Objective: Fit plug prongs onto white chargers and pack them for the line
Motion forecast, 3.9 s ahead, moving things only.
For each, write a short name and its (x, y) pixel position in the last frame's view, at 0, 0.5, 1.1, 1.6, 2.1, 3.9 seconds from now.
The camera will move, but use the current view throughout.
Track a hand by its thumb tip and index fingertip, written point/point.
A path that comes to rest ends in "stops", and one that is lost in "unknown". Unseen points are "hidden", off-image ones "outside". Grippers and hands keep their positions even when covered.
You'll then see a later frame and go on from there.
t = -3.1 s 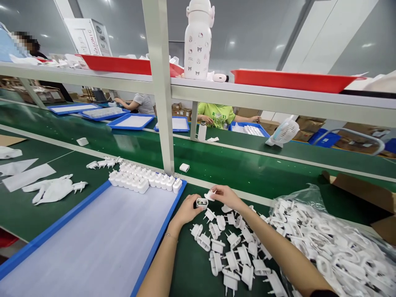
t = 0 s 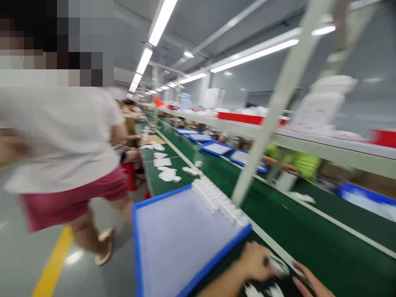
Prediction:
white charger body: hidden (278, 258) (279, 260) (278, 257) (278, 257) (326, 286)
white two-pin plug cap: hidden outside (302, 264) (283, 253) (282, 254) (330, 260)
right hand: (269, 249)/(268, 239) outside/(317, 296) (300, 258)/(301, 260) (283, 255)/(280, 252) (283, 257)/(282, 256) outside/(331, 271)

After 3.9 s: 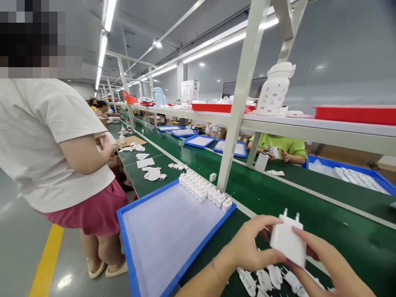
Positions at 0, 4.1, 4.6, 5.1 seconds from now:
white charger body: (288, 243) (257, 236) (258, 237) (257, 230)
white two-pin plug cap: (291, 222) hidden (278, 233) (273, 221)
left hand: (296, 266)/(287, 223) (264, 247)/(258, 238) (258, 245)/(258, 233) (256, 233)/(258, 231)

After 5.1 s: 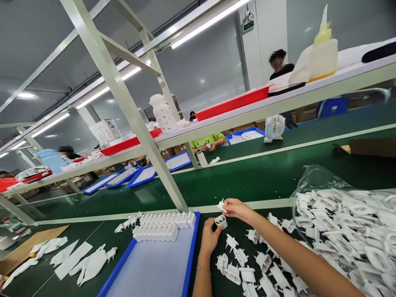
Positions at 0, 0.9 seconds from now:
white two-pin plug cap: (222, 205) (219, 213)
right hand: (220, 205)/(222, 206) (221, 215)/(218, 213)

